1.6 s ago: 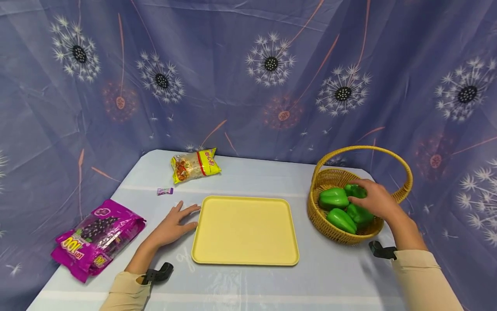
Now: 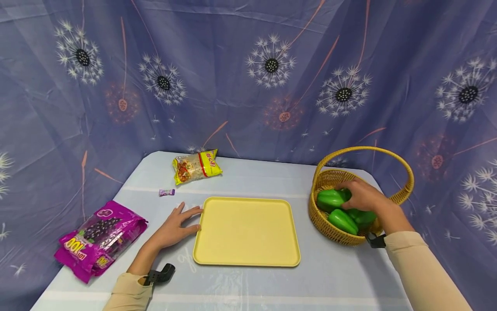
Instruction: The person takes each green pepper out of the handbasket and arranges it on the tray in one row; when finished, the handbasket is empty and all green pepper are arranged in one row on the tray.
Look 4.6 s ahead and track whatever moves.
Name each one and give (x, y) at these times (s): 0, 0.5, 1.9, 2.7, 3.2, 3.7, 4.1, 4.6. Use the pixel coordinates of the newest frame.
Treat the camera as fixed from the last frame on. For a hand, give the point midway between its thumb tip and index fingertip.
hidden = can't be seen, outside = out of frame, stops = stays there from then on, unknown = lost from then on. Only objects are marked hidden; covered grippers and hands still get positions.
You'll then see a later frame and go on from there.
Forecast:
green bell pepper: (330, 200) (331, 197) (329, 189) (299, 188) (276, 192) (259, 191) (248, 193) (235, 194)
right hand: (340, 199) (337, 194) (331, 183) (295, 184) (271, 190) (252, 190) (240, 191) (226, 192)

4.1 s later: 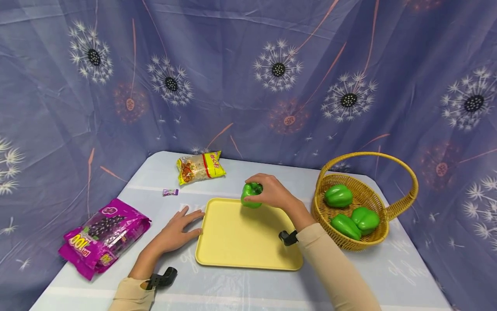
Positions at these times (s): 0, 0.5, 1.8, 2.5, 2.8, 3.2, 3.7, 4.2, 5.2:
green bell pepper: (252, 194) (239, 195) (217, 197) stops
right hand: (244, 193) (230, 193) (209, 197) (209, 195) (217, 192) (237, 189) (265, 192) (290, 189) (333, 185)

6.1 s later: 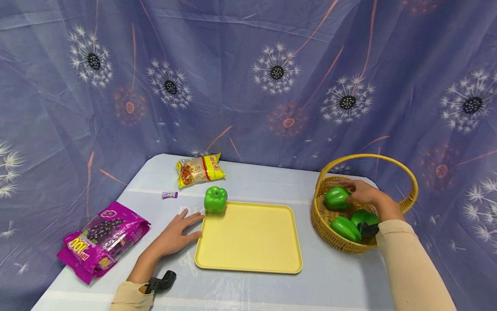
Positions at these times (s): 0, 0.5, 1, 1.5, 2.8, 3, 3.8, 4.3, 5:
green bell pepper: (337, 198) (337, 198) (336, 198) (335, 197) (320, 199) (314, 199) (283, 196) (266, 197) (244, 199)
right hand: (344, 193) (346, 197) (342, 194) (332, 190) (316, 195) (308, 195) (277, 195) (261, 196) (239, 198)

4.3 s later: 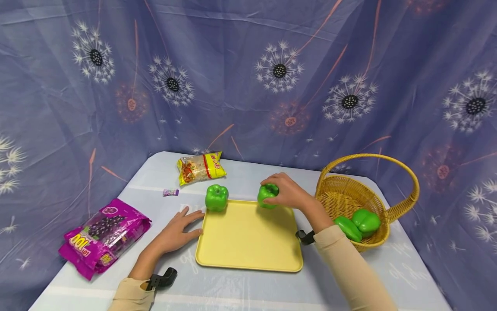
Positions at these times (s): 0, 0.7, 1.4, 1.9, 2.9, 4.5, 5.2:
green bell pepper: (268, 195) (246, 197) (238, 199) stops
green bell pepper: (349, 228) (349, 228) (349, 228) (349, 228) (349, 228) (349, 228) (340, 222)
right hand: (262, 195) (241, 196) (233, 199) (235, 197) (279, 193) (330, 222) (333, 216)

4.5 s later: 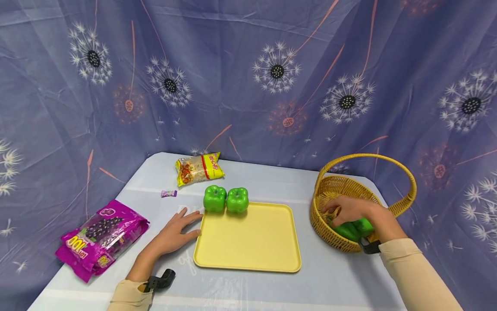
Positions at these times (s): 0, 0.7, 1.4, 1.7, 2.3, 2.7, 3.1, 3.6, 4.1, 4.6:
green bell pepper: (346, 230) (338, 222) (327, 201) (320, 198) (295, 197) (283, 197) (272, 200) (262, 202) stops
right hand: (328, 222) (331, 216) (327, 198) (321, 195) (297, 195) (285, 198) (275, 202) (266, 205) (262, 204) (267, 199)

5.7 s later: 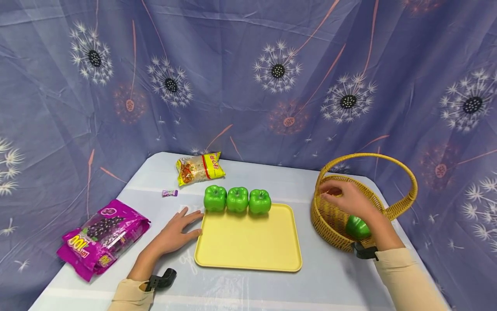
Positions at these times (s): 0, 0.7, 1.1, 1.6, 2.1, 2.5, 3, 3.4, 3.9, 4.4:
green bell pepper: (360, 225) (360, 225) (362, 226) (358, 225) (351, 217) (351, 204) (339, 198) (326, 198) (307, 198) (294, 198)
right hand: (322, 194) (347, 202) (355, 216) (351, 219) (345, 209) (344, 196) (333, 190) (319, 194) (301, 197) (288, 198)

